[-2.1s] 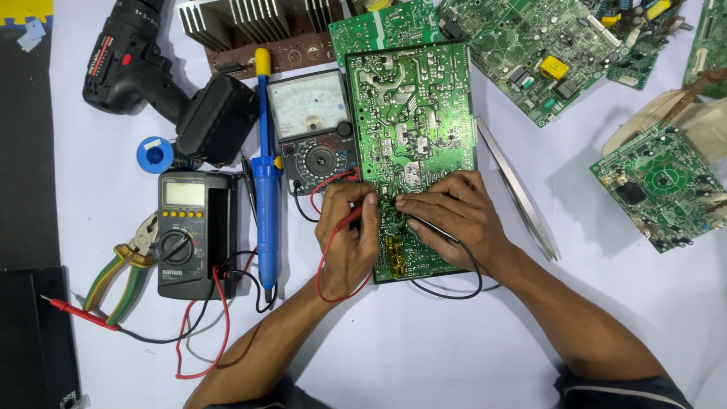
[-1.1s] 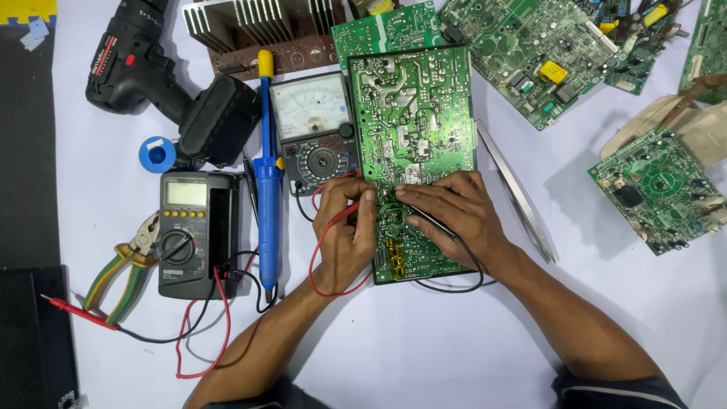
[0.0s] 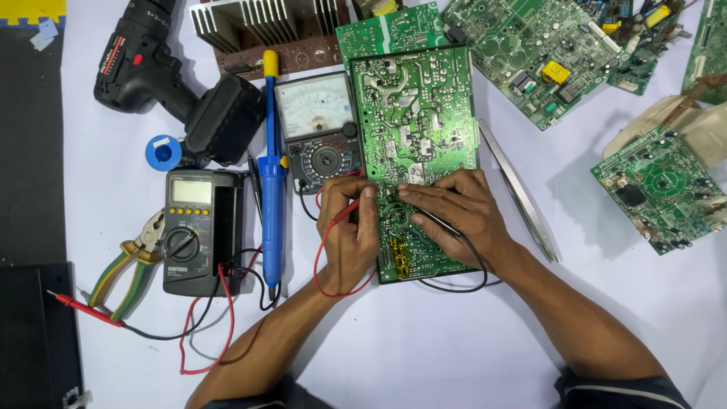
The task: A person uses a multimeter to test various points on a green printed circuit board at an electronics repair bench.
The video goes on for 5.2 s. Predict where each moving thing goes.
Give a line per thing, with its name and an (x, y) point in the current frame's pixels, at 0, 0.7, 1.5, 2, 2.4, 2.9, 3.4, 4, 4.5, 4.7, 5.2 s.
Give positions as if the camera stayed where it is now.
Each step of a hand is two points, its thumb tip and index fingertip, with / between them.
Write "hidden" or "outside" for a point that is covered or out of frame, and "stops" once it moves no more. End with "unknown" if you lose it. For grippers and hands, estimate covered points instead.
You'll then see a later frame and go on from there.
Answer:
red multimeter probe: (346, 210) (373, 211) (371, 210) (371, 206) (392, 196) (396, 177) (399, 182) (401, 184) (394, 183) stops
black multimeter probe: (437, 222) (455, 224) (451, 216) (470, 210) (479, 191) (474, 197) (475, 194) (479, 193) (482, 193) (487, 187) (488, 186)
left hand: (365, 189)/(369, 189) (405, 198)/(403, 195) (401, 193)/(402, 188) (401, 191)/(399, 185) (422, 179)/(415, 171) (426, 164)/(423, 164) (426, 169)/(426, 165) (422, 174)/(427, 166) (414, 169)/(417, 162) stops
right hand: (415, 211)/(400, 196) (426, 211)/(425, 205) (427, 200)/(421, 192) (441, 191)/(438, 184) (452, 174)/(452, 165) (442, 180)/(444, 179) (448, 175)/(445, 166) (449, 173)/(447, 166) (454, 169)/(452, 165) (462, 165)/(463, 159) (460, 163)/(461, 159)

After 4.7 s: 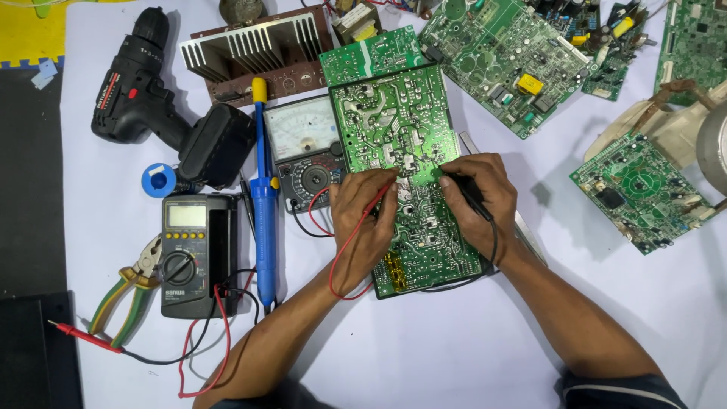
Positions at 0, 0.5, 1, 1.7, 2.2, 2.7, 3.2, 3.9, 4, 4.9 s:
black multimeter probe: (470, 197) (471, 196) (467, 200) (471, 199) (475, 200) (475, 202) (472, 197) (463, 203) (462, 197) (450, 193)
left hand: (394, 182)/(399, 174) (395, 183)/(398, 174) (393, 182)/(396, 171) (395, 183)/(399, 176) (396, 185)/(399, 176) (397, 185)/(399, 176) (393, 185)/(396, 174) (407, 191)/(411, 182) (407, 192)/(411, 181) (389, 184)/(392, 171)
right hand: (445, 176)/(445, 171) (443, 175)/(444, 171) (440, 176)/(439, 171) (451, 177)/(449, 175) (456, 176)/(453, 170) (457, 176)/(453, 174) (453, 172)/(453, 165) (435, 185)/(439, 183) (440, 179)/(442, 175) (428, 186)/(429, 170)

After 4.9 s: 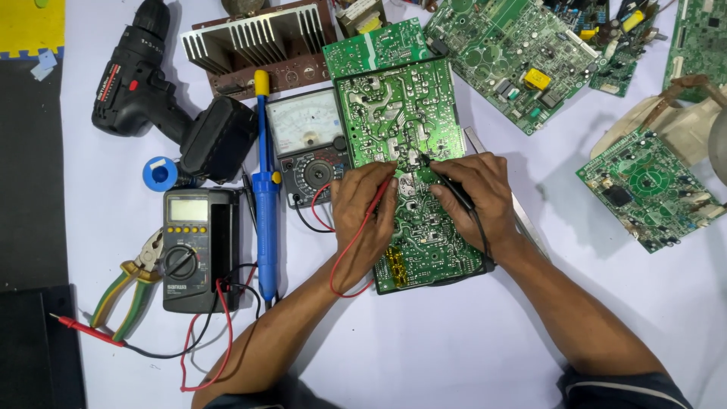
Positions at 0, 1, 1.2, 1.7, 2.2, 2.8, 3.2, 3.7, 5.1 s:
red multimeter probe: (379, 194) (374, 194) (372, 194) (371, 194) (380, 196) (380, 196) (376, 197) (372, 201) (409, 250)
black multimeter probe: (454, 190) (454, 187) (455, 188) (460, 194) (439, 189) (435, 188) (456, 202) (439, 237) (425, 233)
long metal tweezers: (518, 208) (518, 208) (518, 208) (518, 208) (518, 208) (518, 208) (518, 208) (518, 208) (531, 245)
left hand: (392, 180)/(396, 166) (383, 178)/(385, 162) (380, 177)/(384, 162) (382, 181)/(385, 169) (393, 180)/(397, 160) (392, 178)/(396, 159) (388, 181)/(394, 168) (384, 186)/(388, 179) (438, 232)/(427, 211)
right hand: (432, 182)/(433, 166) (439, 177)/(432, 160) (439, 178)/(433, 163) (442, 184)/(434, 175) (420, 196)/(417, 165) (418, 190)/(413, 156) (437, 192)/(427, 181) (418, 220)/(411, 210) (436, 234)/(430, 216)

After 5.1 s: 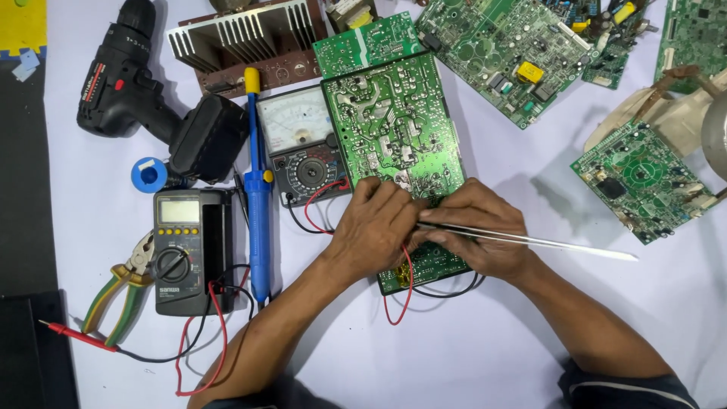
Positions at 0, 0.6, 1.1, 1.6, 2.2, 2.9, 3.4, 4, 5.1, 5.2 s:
red multimeter probe: (404, 248) (384, 225) (385, 226) (385, 227) (386, 226) (391, 229) (374, 228) stops
long metal tweezers: (526, 240) (499, 241) (493, 253) (503, 256) (483, 247) (504, 233) (503, 244) (501, 238) (510, 236) (507, 234)
left hand: (434, 229)/(422, 208) (391, 185)/(397, 172) (389, 185)/(397, 172) (389, 186)/(397, 173) (391, 186)/(397, 173) (414, 197)/(416, 189) (373, 179)/(377, 152) (377, 179)/(384, 159) stops
right hand: (431, 231)/(424, 213) (435, 200)/(446, 200) (441, 202)/(450, 210) (444, 205)/(454, 215) (430, 202)/(442, 196) (423, 204)/(426, 195) (429, 196)/(433, 197) stops

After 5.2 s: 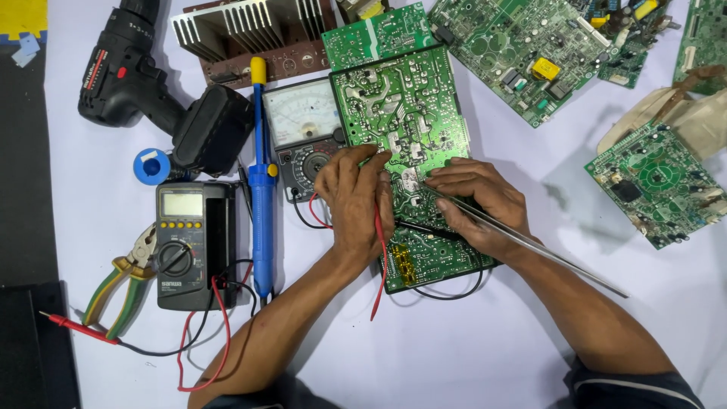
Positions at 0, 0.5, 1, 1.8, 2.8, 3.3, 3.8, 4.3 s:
red multimeter probe: (378, 225) (378, 223) (371, 222) (359, 225) stops
long metal tweezers: (525, 240) (505, 237) (515, 232) (502, 237) (495, 253) (494, 254) (504, 253) (506, 261)
left hand: (384, 175)/(391, 156) (379, 174)/(390, 157) (373, 174)/(387, 160) stops
right hand: (435, 196)/(437, 193) (421, 203)/(419, 191) (418, 213)/(414, 203) (414, 211)/(409, 198) (411, 221)/(404, 206) (411, 219)/(406, 206) (413, 222)/(406, 210) (415, 224)/(407, 214)

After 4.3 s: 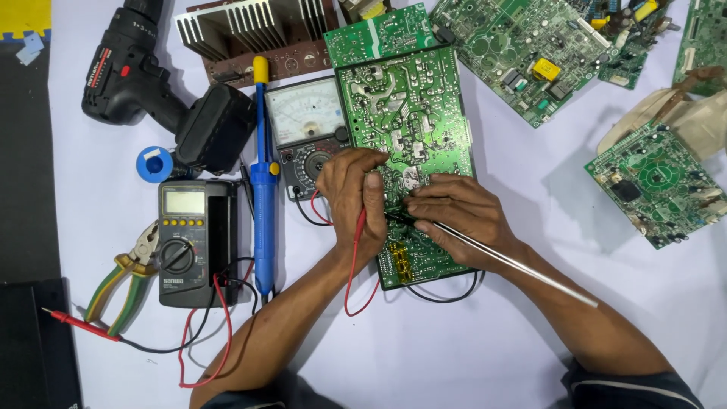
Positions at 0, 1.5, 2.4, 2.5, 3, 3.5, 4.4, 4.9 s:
red multimeter probe: (361, 223) (352, 209) (370, 267) stops
black multimeter probe: (404, 219) (366, 232) (329, 272) stops
long metal tweezers: (507, 259) (501, 236) (490, 264) (484, 265) (484, 262) (483, 272) (495, 260) (507, 220)
left hand: (374, 177)/(388, 160) (349, 206)/(368, 213) (367, 218)/(356, 225) (371, 217)/(359, 225) (371, 220)/(363, 226) stops
right hand: (416, 222)/(408, 212) (415, 217)/(411, 202) (404, 224)/(400, 217) (401, 223)/(397, 217) (403, 223)/(397, 217) (400, 226)/(396, 220) (410, 217)/(402, 210) (414, 208)/(409, 200)

